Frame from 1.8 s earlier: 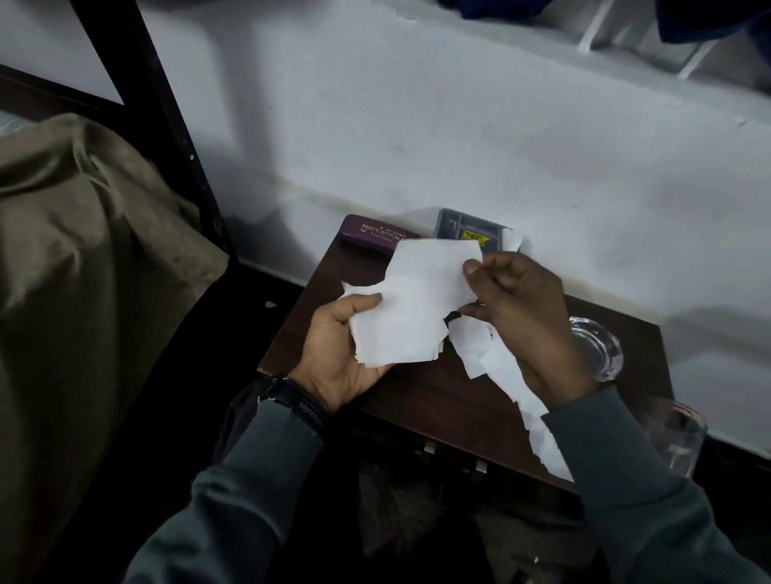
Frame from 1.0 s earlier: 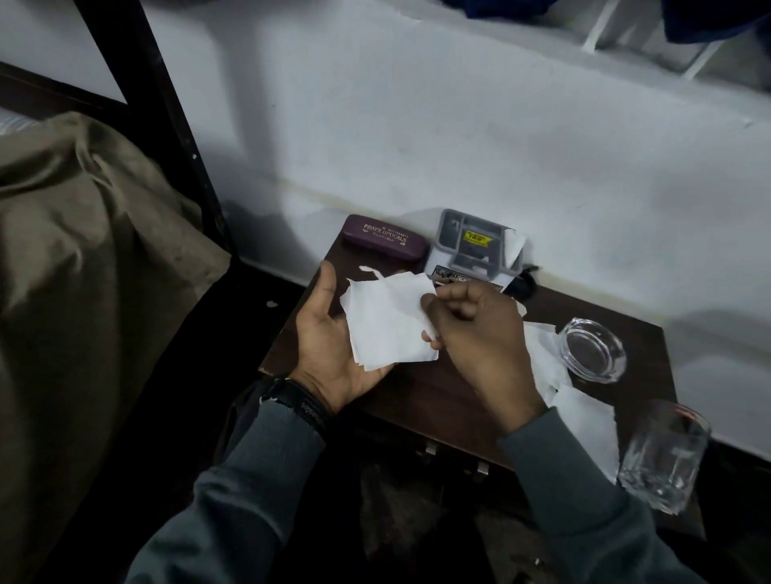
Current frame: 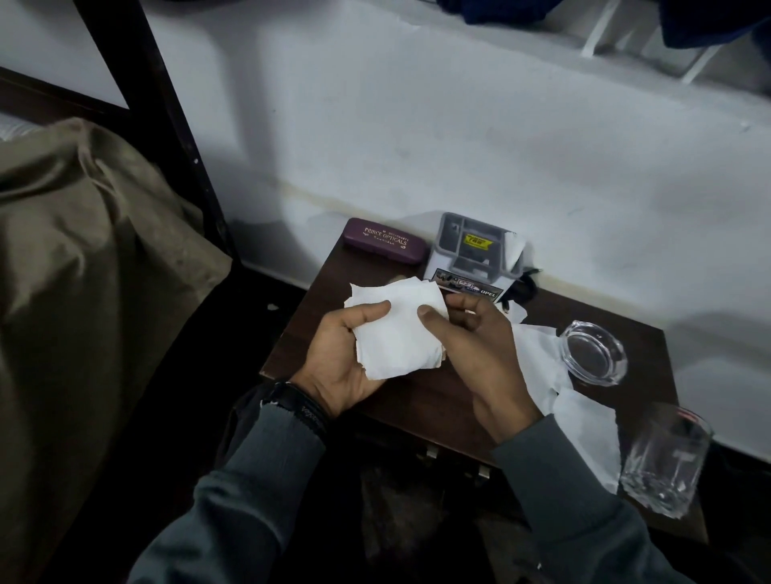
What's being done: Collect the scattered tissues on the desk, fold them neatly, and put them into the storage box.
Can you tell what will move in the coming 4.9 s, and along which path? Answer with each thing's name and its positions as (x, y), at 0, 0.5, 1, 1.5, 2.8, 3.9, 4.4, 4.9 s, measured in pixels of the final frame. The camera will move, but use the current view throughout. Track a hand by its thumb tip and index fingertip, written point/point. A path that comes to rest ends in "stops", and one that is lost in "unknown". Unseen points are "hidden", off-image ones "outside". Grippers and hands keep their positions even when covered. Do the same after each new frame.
stack of white tissues: (399, 328) (429, 325) (409, 305) (419, 349) (488, 214) (485, 221) stops
stack of white tissues: (590, 436) (590, 436) (590, 436) (590, 436) (590, 436) (590, 436) (590, 436) (626, 490)
left hand: (396, 309)/(416, 286) (402, 317)/(399, 299) (394, 302)/(399, 290) (419, 329)/(409, 292) (420, 301)/(413, 283) (419, 307)/(416, 291) (433, 332)/(437, 317) (453, 341)/(455, 328)
right hand: (424, 307)/(439, 297) (460, 301)/(476, 268) (395, 309)/(435, 266) (432, 321)/(455, 286) (497, 220)/(502, 189) (569, 368)/(572, 365) (569, 430)/(567, 381) (569, 428)/(568, 413)

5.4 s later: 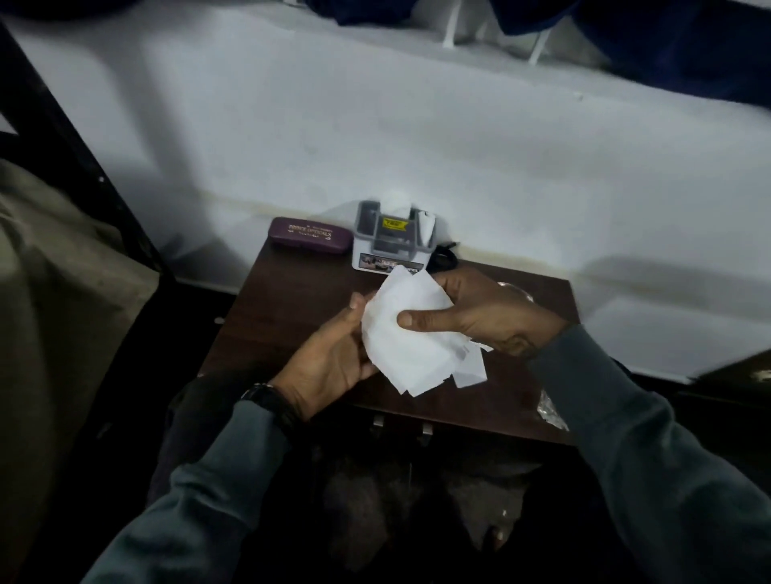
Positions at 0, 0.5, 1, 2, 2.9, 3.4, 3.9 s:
stack of white tissues: (410, 331) (375, 310) (354, 305) (349, 283) (333, 298) (341, 303) (356, 306)
left hand: (369, 292)/(397, 297) (363, 303)/(361, 279) (350, 291)/(355, 285) (328, 286)/(365, 288) (320, 287)/(330, 280) (326, 290)/(337, 285) (334, 284)/(365, 286)
right hand: (403, 320)/(395, 310) (393, 293)/(392, 276) (399, 293)/(407, 277) (354, 328)/(350, 313) (424, 350)/(435, 338) (431, 349)/(432, 349) (386, 305)/(386, 300)

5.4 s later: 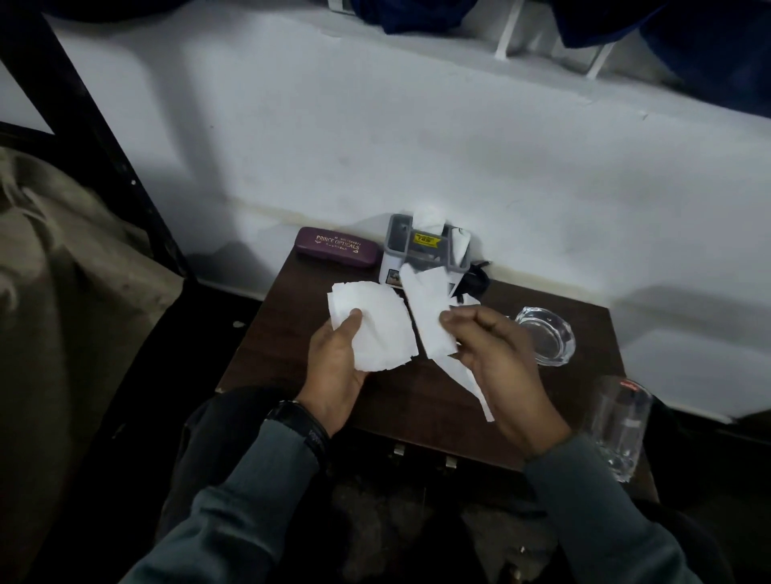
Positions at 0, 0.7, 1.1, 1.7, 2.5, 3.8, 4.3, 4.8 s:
stack of white tissues: (373, 325) (376, 319) (386, 323) (383, 322) (354, 317) (380, 323) (382, 327) (403, 328)
left hand: (359, 312)/(367, 303) (368, 314)/(376, 302) (346, 298)/(374, 297) (378, 306)/(383, 298) (343, 308)/(346, 296) (346, 286)/(382, 294) (373, 314)/(375, 300) (386, 324)/(377, 306)
right hand: (445, 319)/(439, 318) (393, 320)/(390, 319) (411, 313)/(406, 321) (396, 307)/(395, 296) (424, 335)/(432, 322) (405, 314)/(403, 284) (397, 323)/(399, 311) (425, 316)/(428, 298)

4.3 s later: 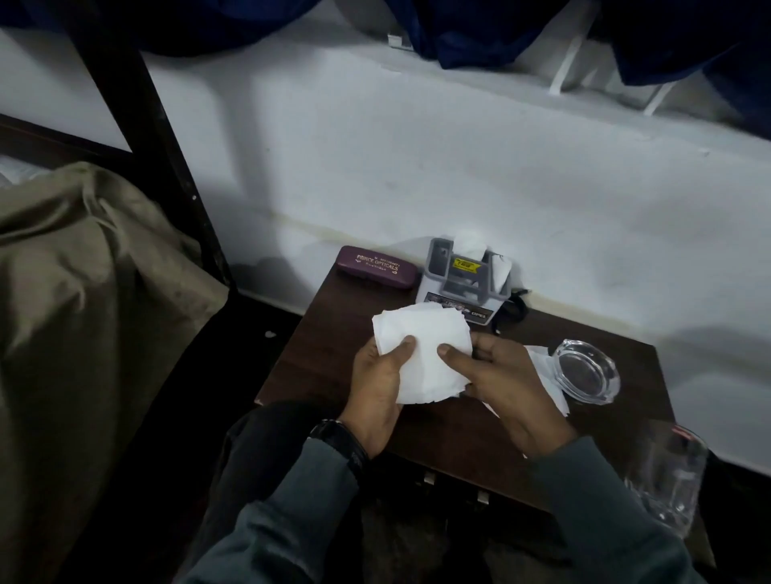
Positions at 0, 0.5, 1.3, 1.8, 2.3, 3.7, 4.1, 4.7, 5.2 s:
stack of white tissues: (423, 352) (444, 354) (444, 338) (450, 357) (454, 374) (447, 351) (450, 352) (456, 346) (448, 269)
left hand: (415, 338)/(417, 324) (427, 348)/(419, 330) (418, 341)/(423, 328) (431, 349)/(421, 329) (445, 360)/(435, 336) (467, 358)/(449, 339) (459, 366)/(443, 331) (453, 356)/(433, 321) (417, 324)/(391, 308)
right hand: (440, 349)/(441, 337) (468, 344)/(471, 325) (423, 346)/(436, 322) (444, 351)/(446, 328) (472, 323)/(481, 291) (473, 347)/(467, 317) (463, 352)/(469, 315) (461, 341)/(453, 301) (472, 259)/(474, 242)

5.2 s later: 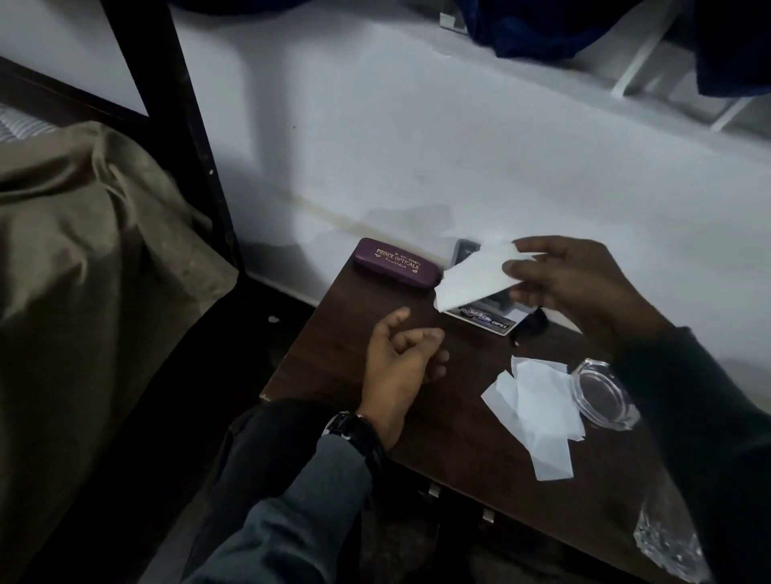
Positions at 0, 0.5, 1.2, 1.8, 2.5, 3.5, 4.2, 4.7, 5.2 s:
stack of white tissues: (479, 276) (491, 240) (486, 235) (477, 250) (475, 262) stops
stack of white tissues: (541, 407) (541, 407) (541, 407) (541, 407) (541, 407) (541, 407) (532, 375) (463, 361) (438, 370)
left hand: (440, 331)/(412, 310) (426, 329)/(414, 316) (426, 330)/(419, 318) (425, 331)/(420, 320) (435, 343)/(433, 335) (468, 375)/(471, 371) (503, 362)/(491, 354) (458, 348)/(444, 329) (441, 355)/(423, 336)
right hand: (507, 268)/(510, 250) (511, 238)/(521, 200) (516, 232)/(538, 196) (493, 249)/(507, 205) (567, 385)/(574, 379) (542, 393)/(529, 349) (529, 357)/(528, 351) (510, 367)/(515, 360) (506, 398)/(510, 400)

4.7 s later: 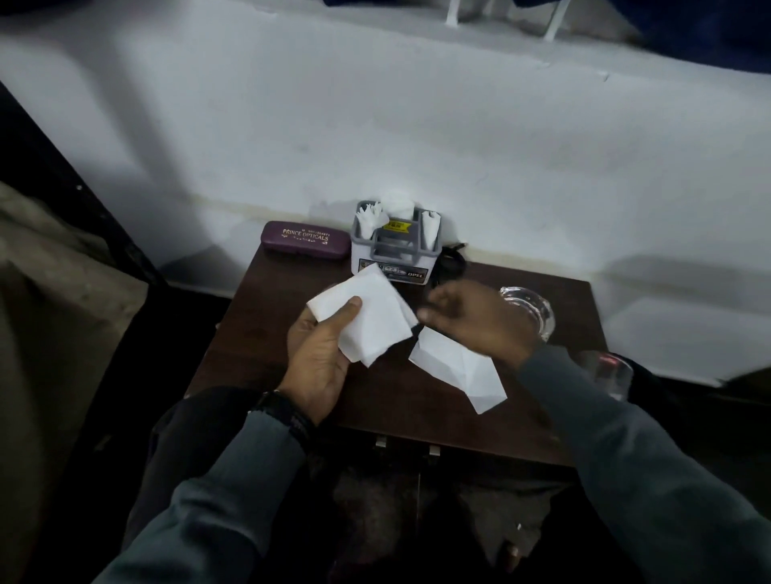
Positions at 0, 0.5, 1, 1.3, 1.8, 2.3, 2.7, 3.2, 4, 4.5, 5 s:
stack of white tissues: (366, 314) (350, 330) (383, 338) (389, 333) (389, 330) (382, 321) (374, 325) (381, 333) (390, 339) (402, 380) (417, 328)
left hand: (361, 304)/(351, 290) (352, 315)/(336, 302) (381, 320)/(379, 301) (378, 304)/(386, 292) (381, 314)/(382, 294) (356, 310)/(359, 291) (350, 313)/(349, 294) (360, 319)/(359, 299) (390, 325)/(377, 301) (394, 335)/(376, 305) (371, 310)/(387, 302)
right hand: (418, 311)/(426, 303) (426, 340)/(430, 341) (381, 323)/(388, 315) (389, 317)/(395, 305) (410, 312)/(404, 298) (459, 375)/(476, 360) (466, 383)/(466, 389) (472, 343)/(472, 332) (405, 326)/(403, 310) (413, 360)/(417, 339) (435, 319)/(452, 282)

